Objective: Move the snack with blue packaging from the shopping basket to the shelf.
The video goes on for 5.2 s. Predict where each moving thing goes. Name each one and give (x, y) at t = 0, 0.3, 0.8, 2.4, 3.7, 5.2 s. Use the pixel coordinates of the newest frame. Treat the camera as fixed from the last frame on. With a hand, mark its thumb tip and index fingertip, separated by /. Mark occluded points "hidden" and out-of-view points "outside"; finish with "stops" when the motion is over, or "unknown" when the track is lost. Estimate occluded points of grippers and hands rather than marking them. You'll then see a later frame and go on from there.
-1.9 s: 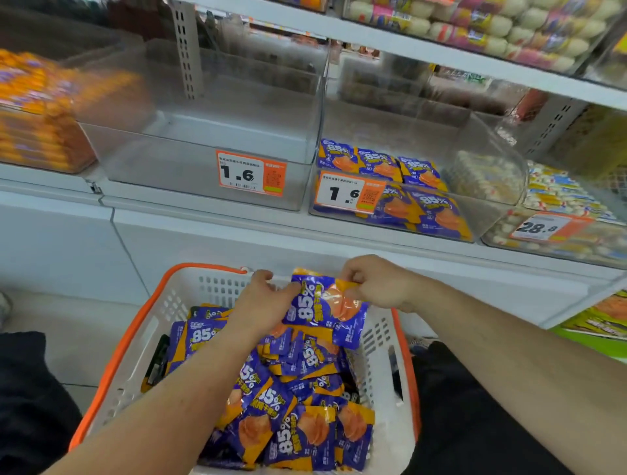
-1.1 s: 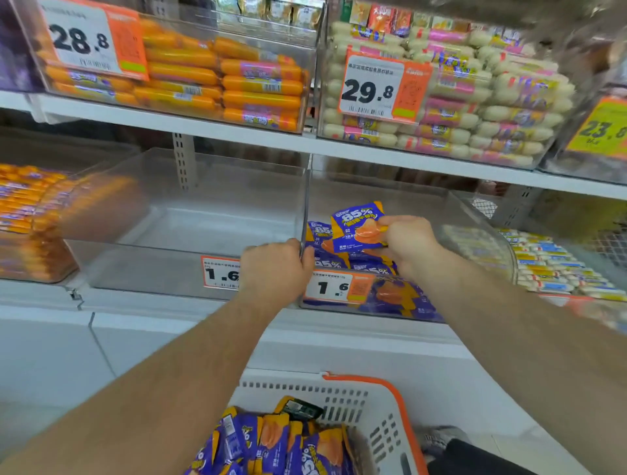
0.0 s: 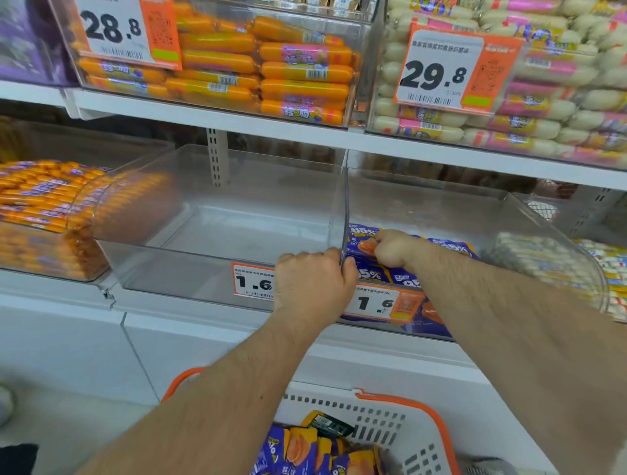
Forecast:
blue 85% snack packet: hidden hidden hidden (329, 436) (410, 246) (412, 252)
left hand: (346, 256)/(328, 278) (350, 250)/(331, 265) (310, 399)/(316, 378) outside/(340, 423) (349, 252)/(343, 200) (293, 459)/(294, 435)
right hand: (372, 252)/(373, 248) (383, 254)/(378, 251) (341, 364)/(352, 382) (328, 430)/(326, 426) (416, 249)/(420, 240) outside

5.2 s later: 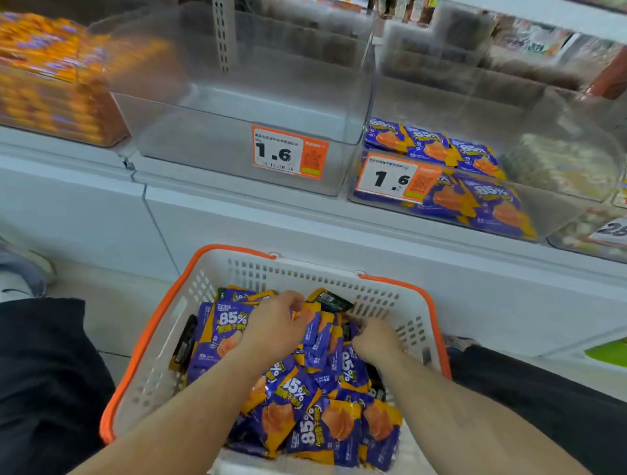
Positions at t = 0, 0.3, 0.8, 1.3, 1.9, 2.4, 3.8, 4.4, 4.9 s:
blue 85% snack packet: hidden hidden (379, 328) (364, 318) (371, 232) (474, 98) (467, 154) (478, 153) (478, 153)
left hand: (303, 310)/(304, 296) (307, 327)/(311, 308) (315, 332)/(319, 321) (348, 315)/(359, 316) (359, 218)/(351, 181) (465, 94)/(445, 63) (436, 141)/(407, 165) (339, 284)/(350, 280) (314, 332)/(322, 328)
right hand: (358, 338)/(360, 341) (371, 352)/(372, 358) (396, 314)/(391, 309) (370, 303)/(362, 298) (370, 281)/(390, 214) (467, 134)/(509, 96) (479, 162)/(487, 161) (358, 263)/(353, 264) (361, 379)/(365, 374)

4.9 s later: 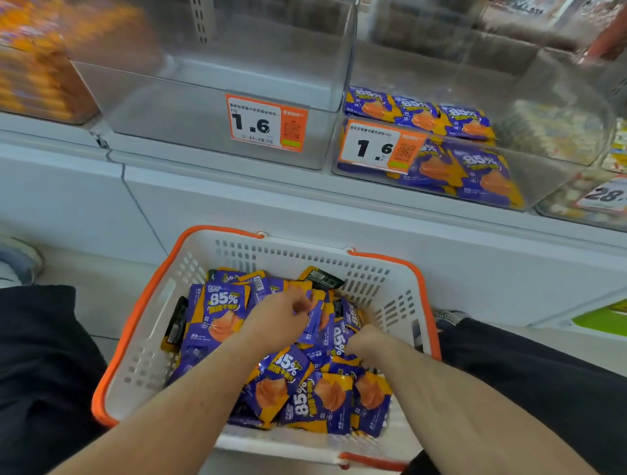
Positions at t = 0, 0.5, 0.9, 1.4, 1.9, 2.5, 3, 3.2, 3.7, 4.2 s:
blue 85% snack packet: hidden (361, 313) (359, 269) (389, 132) (388, 95) (365, 123) stops
blue 85% snack packet: (370, 402) (370, 402) hidden hidden hidden hidden hidden hidden (372, 404) (370, 368)
left hand: (303, 308)/(311, 304) (307, 309)/(315, 305) (346, 276)/(338, 245) (380, 131)/(381, 106) (329, 140)/(324, 114) (330, 142)/(325, 122) (329, 161)/(327, 114) (322, 167)/(319, 105) (313, 310)/(316, 293) (302, 322)/(307, 305)
right hand: (352, 352)/(356, 347) (379, 306)/(377, 311) (384, 235)/(385, 244) (404, 142)/(414, 133) (414, 73)/(406, 88) (381, 129)/(385, 137) (398, 90)/(397, 95) (408, 107)/(407, 98) (362, 366)/(373, 367) (367, 361)/(379, 356)

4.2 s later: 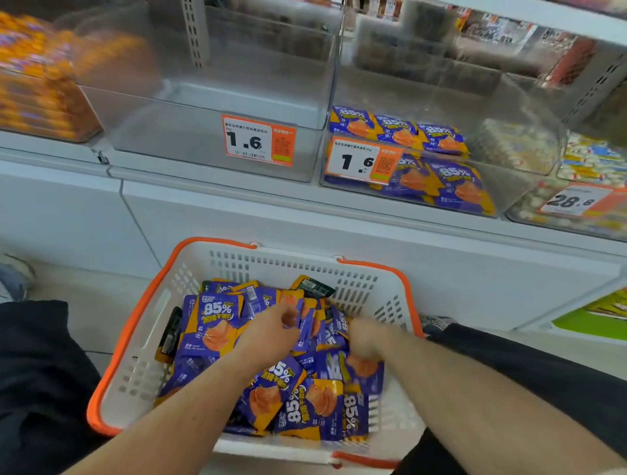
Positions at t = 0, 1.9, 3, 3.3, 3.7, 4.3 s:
blue 85% snack packet: (361, 370) (418, 166) (413, 175) stops
blue 85% snack packet: (312, 406) hidden (308, 410) (337, 375) (330, 250) (441, 83)
left hand: (294, 327)/(299, 311) (334, 176)/(343, 117) (280, 343)/(277, 310) (281, 333)/(271, 301) (323, 268)/(319, 250) (403, 120)/(398, 103)
right hand: (358, 365)/(369, 359) (427, 146)/(434, 147) (317, 384)/(317, 380) (348, 343)/(348, 349) (370, 255)/(363, 245) (404, 136)/(447, 100)

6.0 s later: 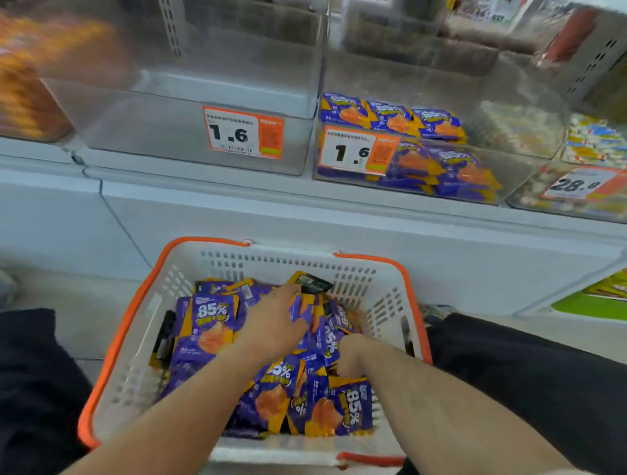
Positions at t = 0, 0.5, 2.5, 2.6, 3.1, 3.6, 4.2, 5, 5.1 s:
blue 85% snack packet: hidden hidden hidden hidden hidden hidden hidden (308, 212) (310, 189)
left hand: (301, 315)/(299, 280) (303, 335)/(302, 300) (319, 100)/(297, 135) (318, 99)/(298, 135) (317, 103)/(298, 139) (287, 251)/(279, 234) (284, 301)/(286, 285) (307, 228)/(312, 209) (311, 207)/(313, 187)

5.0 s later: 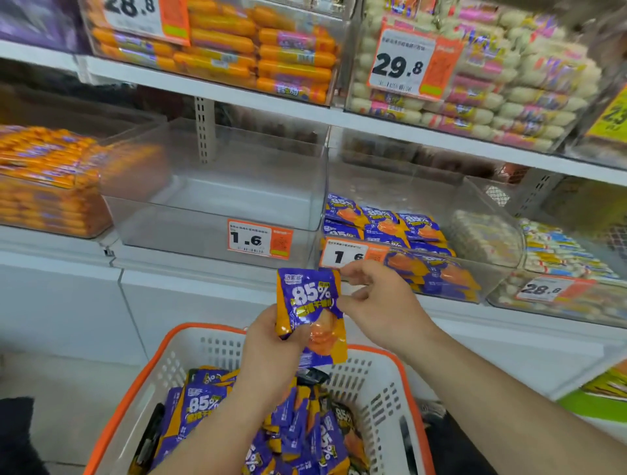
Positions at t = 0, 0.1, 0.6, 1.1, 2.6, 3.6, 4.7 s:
blue 85% snack packet: (312, 313) (314, 294) (401, 199) (383, 214) stops
blue 85% snack packet: hidden hidden hidden hidden hidden (358, 249) (416, 224)
left hand: (309, 326)/(314, 309) (313, 308)/(316, 291) (333, 204)/(318, 185) (322, 216)/(309, 232) (265, 432)/(272, 413) (355, 265)/(360, 254) (344, 221)/(335, 207)
right hand: (336, 296)/(336, 272) (336, 302)/(342, 282) (407, 207)/(416, 192) (386, 217)/(393, 212) (338, 439)/(344, 440) (379, 314)/(368, 260) (433, 238)/(432, 233)

